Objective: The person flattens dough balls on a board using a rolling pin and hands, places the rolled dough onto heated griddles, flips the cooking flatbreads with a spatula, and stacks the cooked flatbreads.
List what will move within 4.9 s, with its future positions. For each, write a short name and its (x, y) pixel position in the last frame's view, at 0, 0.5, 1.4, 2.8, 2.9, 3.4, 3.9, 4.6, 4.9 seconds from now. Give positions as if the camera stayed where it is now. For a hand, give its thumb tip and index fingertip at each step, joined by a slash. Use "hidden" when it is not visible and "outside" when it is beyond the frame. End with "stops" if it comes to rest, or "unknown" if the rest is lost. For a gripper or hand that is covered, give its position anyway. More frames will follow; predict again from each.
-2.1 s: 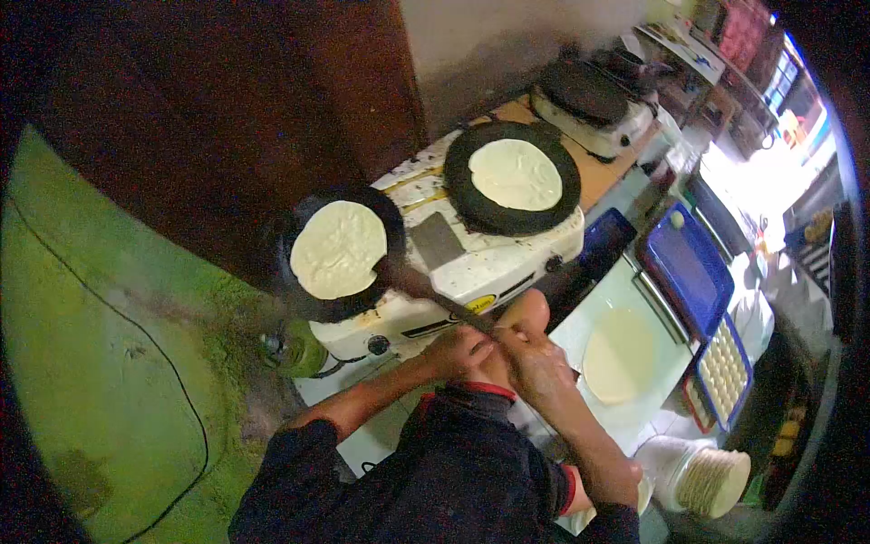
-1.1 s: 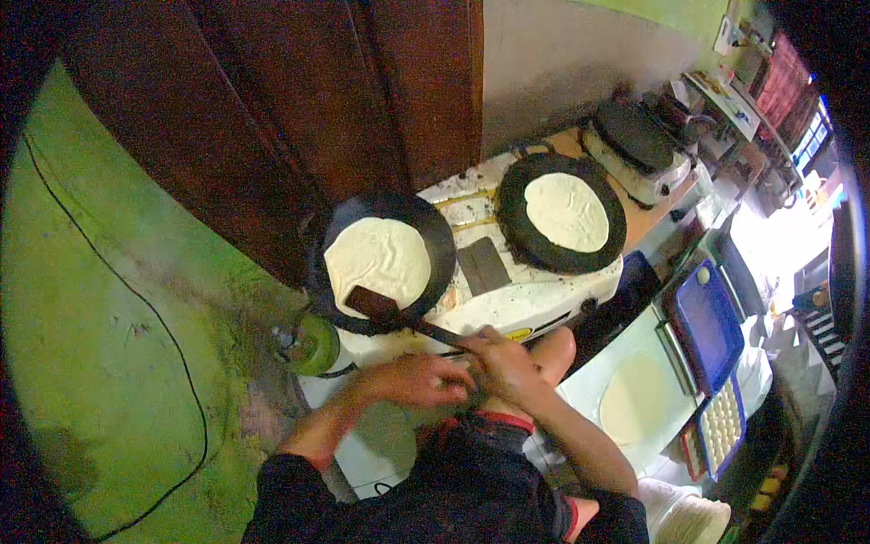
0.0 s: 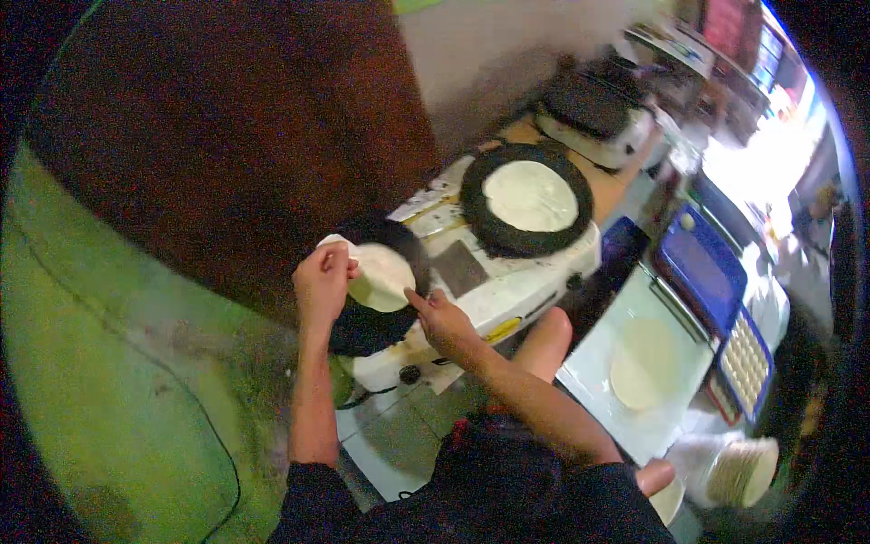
long brown spatula: (405, 291) (672, 517) (636, 527) (633, 519) stops
round flatbread: (372, 273) (710, 478) (647, 507) (638, 514) (638, 514) (638, 514) (638, 514) hidden hidden
round flatbread: (644, 363) (644, 363) (644, 363) (640, 365) (638, 367) (643, 372) (636, 391) (337, 210) (354, 285)
clear plastic sheet: (639, 367) (639, 367) (639, 367) (706, 286) (694, 284) stops
left hand: (343, 245)/(347, 251) (657, 376)/(654, 370) (634, 414)/(631, 409) (722, 300)/(729, 289) (681, 325)/(689, 312) (645, 342)/(647, 336) (637, 376)/(631, 385) (303, 230)/(300, 212) (350, 344)/(348, 328)
right hand: (430, 314)/(413, 290) (660, 528)/(676, 520) outside (672, 332)/(670, 330) (663, 327)/(661, 325) (667, 355)/(666, 352) (665, 390)/(657, 352) (378, 208)/(358, 182) (404, 321)/(394, 302)

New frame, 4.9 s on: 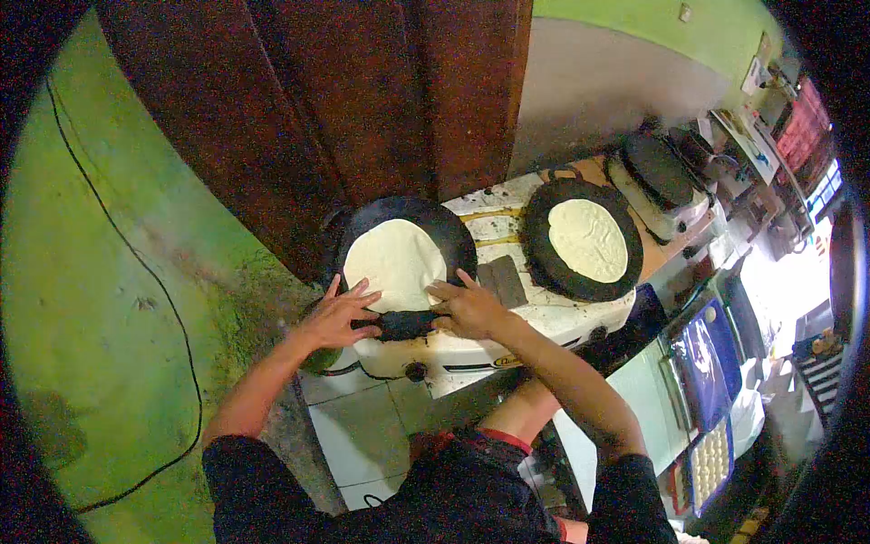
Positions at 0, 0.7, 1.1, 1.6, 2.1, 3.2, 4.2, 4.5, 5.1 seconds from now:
piece of pale dough: (710, 314) (710, 314) (710, 314) (710, 314) (710, 314) (709, 318) (634, 430) stops
steel rolling pin: (676, 393) (676, 393) (676, 393) (676, 393) (676, 393) (676, 393) (676, 393) (676, 393) (633, 429)
clear plastic sheet: (697, 370) (697, 370) (697, 370) (697, 370) (677, 396) (692, 370) (697, 419) (637, 441) (627, 434)
left hand: (374, 326)/(375, 307) (401, 307)/(395, 292) (394, 315)/(373, 320) (643, 363)/(639, 343) (677, 353)/(661, 340) (677, 353)/(680, 342) (688, 391)/(692, 390) (620, 414)/(630, 410) (570, 458)/(576, 459)
right hand: (438, 321)/(432, 298) (424, 305)/(424, 272) (398, 338)/(398, 319) (715, 436)/(712, 434) (694, 454)/(691, 459) (710, 313)/(714, 320) (615, 432)/(639, 424) (660, 484)/(663, 477) (618, 428)/(640, 412)

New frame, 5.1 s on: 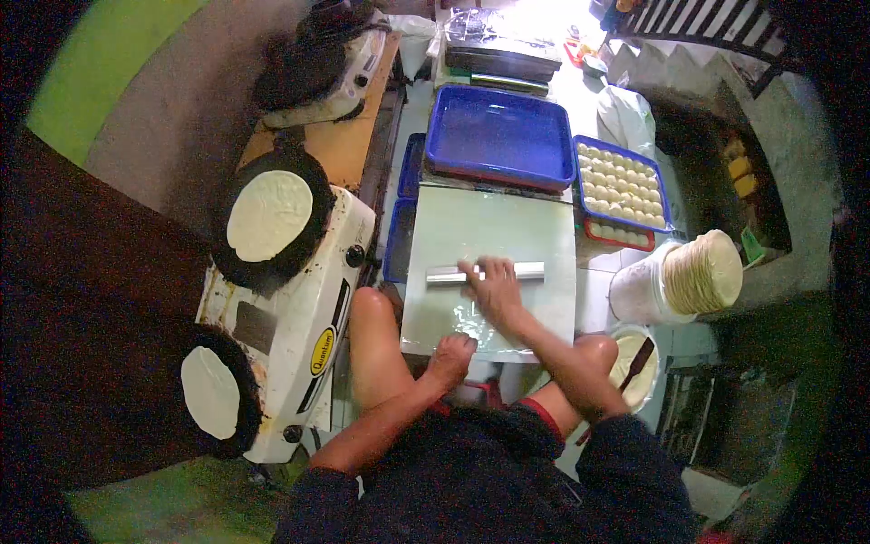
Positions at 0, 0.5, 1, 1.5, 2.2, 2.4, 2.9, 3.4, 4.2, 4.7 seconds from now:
long brown spatula: (625, 382) (625, 382) (625, 382) (625, 382) (625, 382) (625, 382) (625, 382) (625, 382) (644, 377) (306, 289)
steel rolling pin: (485, 273) (486, 274) (492, 259) (487, 266) (490, 262) (489, 272) (497, 264) (493, 211) (494, 198) (494, 198)
left hand: (464, 355)/(470, 350) (461, 356)/(469, 350) (460, 355)/(468, 349) (460, 357)/(468, 352) (461, 354)/(470, 348) (461, 359)/(468, 351) (464, 357)/(471, 351) (489, 293)/(491, 266) (515, 294)/(517, 262) (435, 308)/(421, 270)
right hand: (466, 293)/(461, 264) (466, 286)/(464, 259) (473, 261)/(478, 239) (478, 269)/(480, 246) (469, 273)/(463, 244) (467, 286)/(463, 274) (493, 279)/(495, 244) (518, 206)/(535, 178) (620, 420)/(633, 415) (406, 316)/(382, 289)

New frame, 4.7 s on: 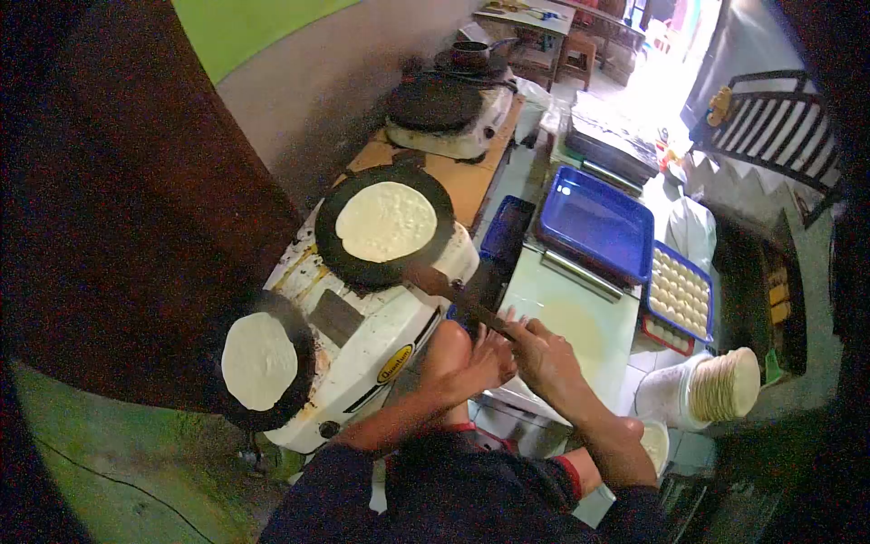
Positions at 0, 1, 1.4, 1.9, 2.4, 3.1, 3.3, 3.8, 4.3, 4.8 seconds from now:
long brown spatula: (465, 302) (486, 245) (491, 256) (500, 264) (663, 479) (636, 477) (638, 473) (629, 443) stops
round flatbread: (386, 222) (390, 219) (396, 224) (457, 225) (672, 464) (632, 460) stops
clear plastic sheet: (564, 340) (564, 340) (564, 340) (564, 340) (564, 340) (564, 340) (564, 340) (553, 347) (577, 239) (577, 239)
left hand: (524, 354)/(523, 319) (409, 220)/(383, 199) (396, 256)/(417, 205) (418, 253)/(412, 228) (595, 389)/(598, 378) (568, 400)/(569, 392) (553, 403)/(562, 389) (579, 292)/(582, 278) (563, 299)/(566, 283) (546, 323)/(547, 318)
right hand: (521, 351)/(510, 323) (537, 290)/(535, 276) (537, 290)/(531, 275) (518, 296)/(518, 269) (642, 497)/(657, 489) (610, 498)/(609, 500) (612, 495)/(611, 496) (657, 411)/(655, 409) (561, 299)/(559, 298) (580, 328)/(572, 317)

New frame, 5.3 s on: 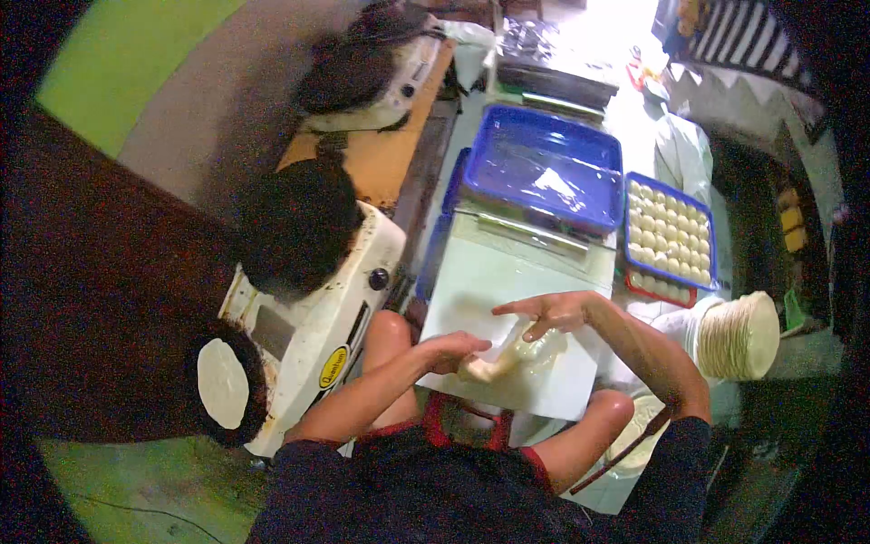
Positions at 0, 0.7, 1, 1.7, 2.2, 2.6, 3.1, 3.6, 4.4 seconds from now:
piece of pale dough: (506, 359) (297, 220) (307, 224) (278, 192) stops
clear plastic sheet: (541, 197) (541, 197) (541, 197) (541, 197) (484, 183) (459, 231) (449, 289) (539, 340) (539, 340)
blue tray of dough balls: (670, 231) (670, 231) (670, 231) (670, 231) (670, 231) (670, 231) (670, 231) (670, 231) (613, 212)
thin crinkled plastic film: (670, 233) (670, 233) (670, 233) (670, 233) (628, 224) (629, 221) (565, 102) (484, 133) (473, 131)
left hand: (489, 343)/(491, 357) (262, 264)/(273, 253) (282, 233)/(278, 216) (319, 178)/(317, 160) (404, 166)/(405, 174) (383, 247)/(402, 245) (357, 261)/(374, 261) (389, 238)/(406, 232) (567, 207)/(560, 207)
right hand: (524, 345)/(496, 311) (336, 215)/(328, 219) (289, 219)/(287, 199) (313, 245)/(323, 242) (675, 264)/(679, 277) (685, 252)/(689, 261) (566, 26)/(569, 34) (462, 160)/(468, 159) (677, 227)/(677, 237)

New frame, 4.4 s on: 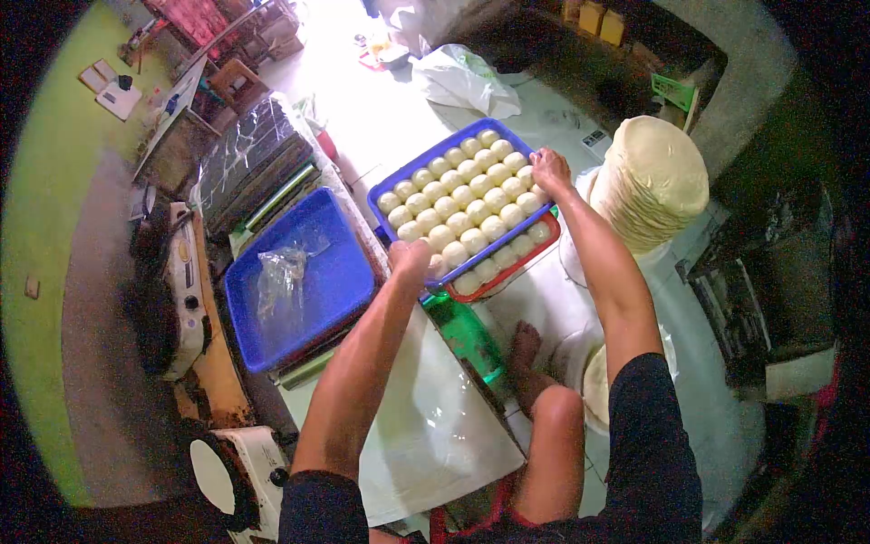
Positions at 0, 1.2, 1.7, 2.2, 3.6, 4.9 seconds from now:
clear plastic sheet: (415, 428) (415, 428) (415, 428) (415, 428) (503, 370) (510, 364)
blue tray of dough balls: (462, 201) (402, 217) (401, 225) stops
piece of pale dough: hidden (463, 209) (463, 209) (463, 209) (468, 213) (536, 407)
left hand: (426, 250)/(419, 255) (305, 274)/(290, 278) (360, 343)/(381, 378) (428, 351)/(422, 352) (542, 426)/(534, 418) (553, 459)/(552, 454)
right hand: (528, 152)/(535, 159) (486, 167)/(493, 167) (484, 252)/(478, 250) (455, 185)/(472, 150) (483, 224)/(481, 197) (565, 309)/(555, 285)

